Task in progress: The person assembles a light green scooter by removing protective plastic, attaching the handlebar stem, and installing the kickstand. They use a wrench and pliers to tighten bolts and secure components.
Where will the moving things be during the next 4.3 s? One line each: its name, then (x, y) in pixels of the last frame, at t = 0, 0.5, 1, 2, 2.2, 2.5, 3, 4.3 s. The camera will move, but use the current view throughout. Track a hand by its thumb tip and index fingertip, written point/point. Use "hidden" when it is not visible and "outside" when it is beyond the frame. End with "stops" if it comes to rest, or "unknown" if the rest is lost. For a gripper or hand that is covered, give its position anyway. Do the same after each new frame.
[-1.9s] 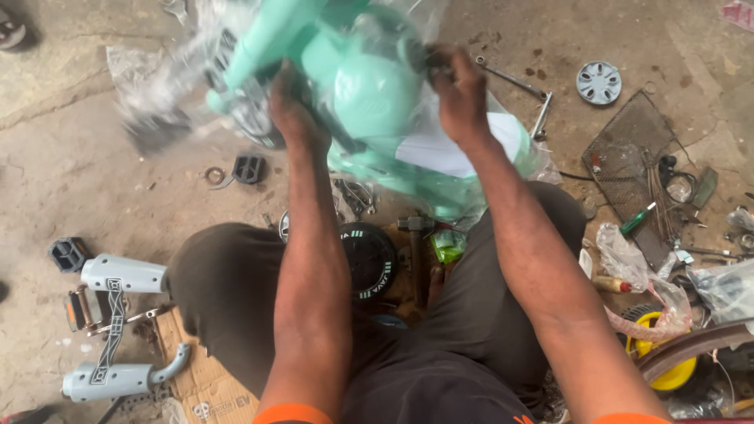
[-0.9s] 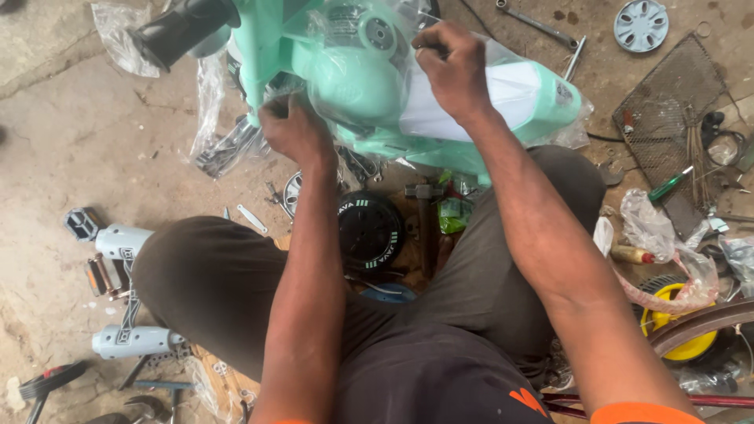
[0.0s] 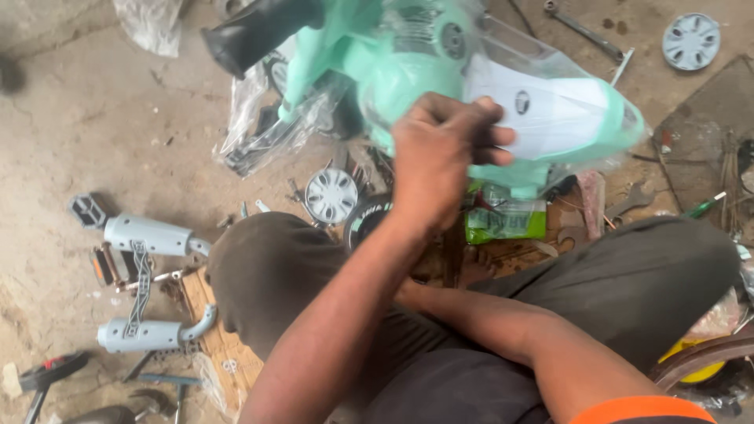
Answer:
metal pliers: hidden hidden hidden (505, 124) (512, 109) (515, 117) (571, 131) (518, 96)
left hand: (482, 94)/(474, 111) (487, 95)/(500, 94) (470, 81)/(487, 63) (486, 95)/(489, 58) (507, 86)/(502, 50) (500, 86)/(504, 52) (530, 102)/(536, 82) (510, 57)/(518, 62)
right hand: (376, 309)/(371, 302) (378, 295)/(370, 293) (448, 240)/(421, 223) (508, 121)/(518, 92) (500, 115)/(515, 85) (505, 110)/(517, 91) (574, 86)/(567, 78) (493, 150)/(501, 85)

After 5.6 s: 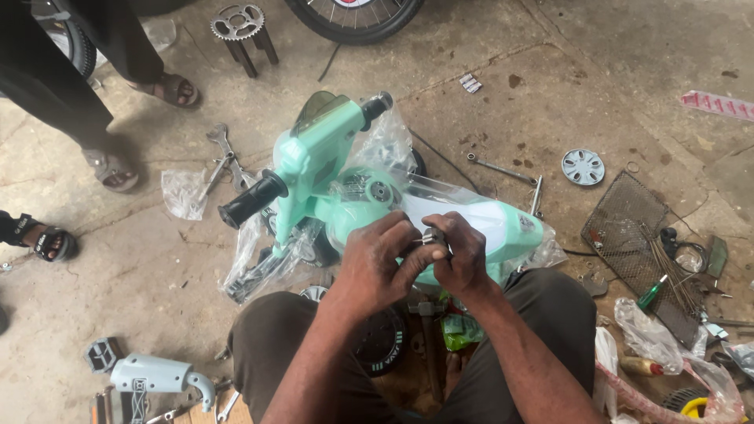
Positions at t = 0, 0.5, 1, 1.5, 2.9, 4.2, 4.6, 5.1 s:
metal pliers: (435, 239) (439, 242) (446, 251) (444, 245) (439, 238) (436, 236) (435, 235) (410, 294)
small metal pin: (422, 239) (427, 243) (440, 254) (439, 247) hidden hidden hidden hidden
left hand: (441, 254)/(412, 245) (420, 247)/(421, 260) (435, 259)/(433, 266) (433, 252)/(439, 262) (397, 231)/(414, 251) (412, 229)/(426, 246) (412, 231)/(427, 249) (407, 232)/(419, 244)
right hand: (429, 236)/(428, 219) (433, 233)/(429, 209) (439, 232)/(436, 217) (430, 239)/(434, 211) (427, 243)/(429, 216) (426, 242)/(424, 223) (422, 245)/(431, 216) (411, 272)/(407, 263)

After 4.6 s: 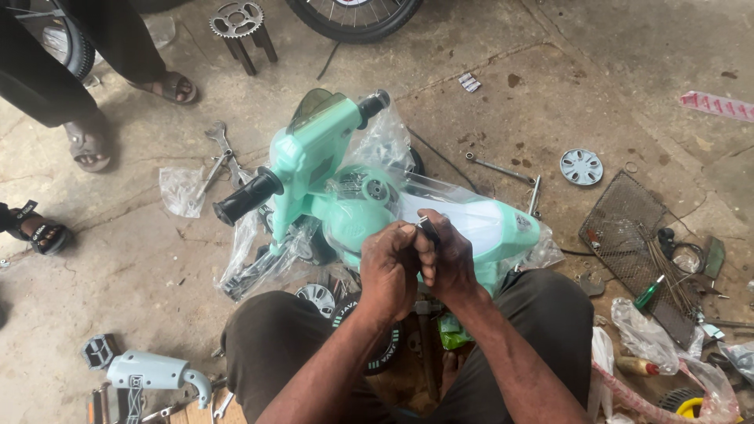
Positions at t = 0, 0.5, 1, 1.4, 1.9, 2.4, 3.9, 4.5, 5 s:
light green toy scooter: (368, 212) (368, 212) (368, 212) (368, 212) (367, 215) (366, 215) (562, 158) (546, 168) (544, 176)
metal pliers: (430, 232) (405, 291) (386, 336) (378, 347) (378, 347) (378, 347) hidden hidden hidden
left hand: (406, 227)/(420, 245) (400, 227)/(412, 240) (395, 248)/(393, 248) (377, 254)/(377, 252) (311, 231)/(307, 222) (309, 206)/(309, 201) (536, 179)/(527, 155) (545, 193)/(535, 177) (528, 192)/(530, 186)
right hand: (416, 242)/(425, 213) (406, 269)/(402, 260) (396, 287)/(390, 282) (385, 249)/(380, 244) (354, 248)/(353, 243) (422, 177)/(422, 163) (582, 171)/(584, 164) (548, 189)/(551, 174) (533, 203)/(554, 193)

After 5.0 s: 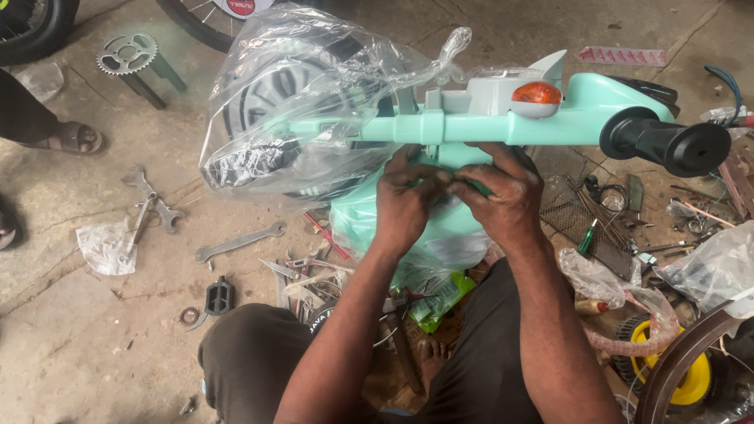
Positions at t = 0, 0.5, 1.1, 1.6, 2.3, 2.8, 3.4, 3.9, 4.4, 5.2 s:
light green toy scooter: (448, 159) (438, 163) (429, 169) (432, 166) (436, 168) (425, 165) (419, 164) (422, 165) (424, 165) (429, 166)
left hand: (440, 176)/(442, 170) (406, 157)/(407, 155) (400, 148)/(406, 150) (406, 148)/(411, 146) (408, 166)/(413, 156) (401, 156)/(407, 147) (401, 154)/(407, 143) (403, 156)/(406, 144) (403, 154)/(407, 144) (415, 159)/(420, 149)
right hand: (447, 186)/(462, 172) (450, 178)/(459, 153) (440, 187)/(446, 179) (448, 185)/(454, 177) (447, 184)/(455, 154) (441, 179)/(449, 151) (433, 179)/(440, 156) (439, 180)/(443, 155) (440, 179)/(444, 155) (445, 184)/(449, 160)

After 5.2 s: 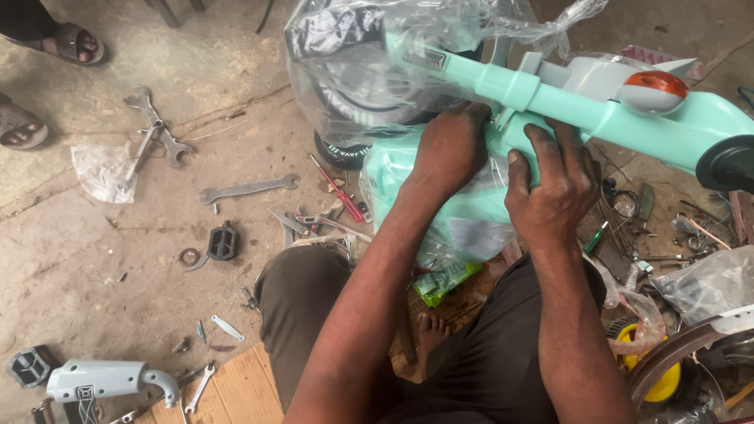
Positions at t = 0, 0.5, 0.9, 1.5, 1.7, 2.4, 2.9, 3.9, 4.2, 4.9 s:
light green toy scooter: (497, 135) (506, 135) (502, 134) (501, 134) (505, 133) (512, 135) (487, 136) (443, 99) (425, 96) (433, 108)
left hand: (479, 127)/(486, 116) (472, 130)/(486, 112) (472, 130)/(481, 120) (486, 122)/(495, 108) (490, 123)/(498, 106) (499, 123)/(504, 109) (453, 137)/(457, 125) (435, 111)/(434, 95) (419, 109)/(422, 96) (434, 133)/(440, 133)
right hand: (514, 157)/(528, 131) (516, 161)/(532, 135) (511, 161)/(525, 136) (513, 160)/(524, 140) (520, 161)/(531, 143) (523, 159)/(535, 140) (510, 139)/(513, 128) (454, 103)/(446, 87) (432, 104)/(425, 92) (435, 115)/(434, 110)

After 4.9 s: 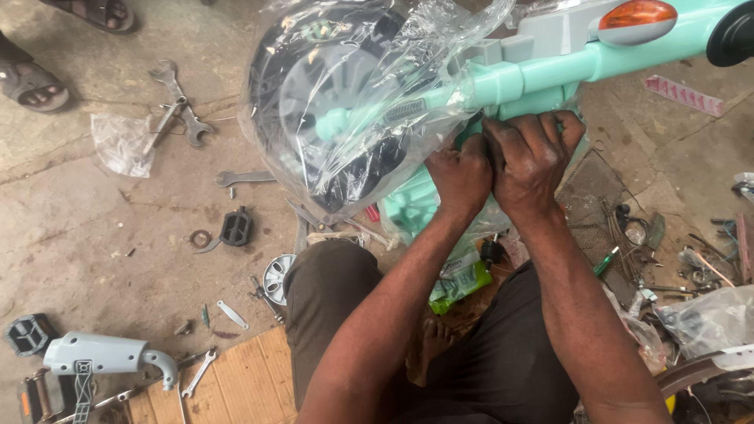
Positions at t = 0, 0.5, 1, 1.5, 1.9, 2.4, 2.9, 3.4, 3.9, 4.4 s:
light green toy scooter: (483, 118) (504, 120) (504, 134) (494, 152) (474, 154) (372, 155) (304, 165) (300, 163) (300, 162) (296, 155)
left hand: (477, 142)/(482, 143) (494, 129)/(491, 130) (479, 120)/(479, 120) (464, 137)/(464, 142) (430, 137)/(434, 142) (305, 132)/(308, 130) (223, 156)/(224, 151) (230, 149)/(233, 141) (225, 145)/(229, 135) outside
right hand: (488, 125)/(487, 120) (492, 145)/(504, 146) (488, 162)/(490, 154) (479, 183)/(486, 181) (478, 197)/(475, 190) (419, 178)/(431, 144) (351, 192)/(365, 159) (348, 193)/(363, 160) (346, 197)/(361, 162) (359, 187)/(366, 158)

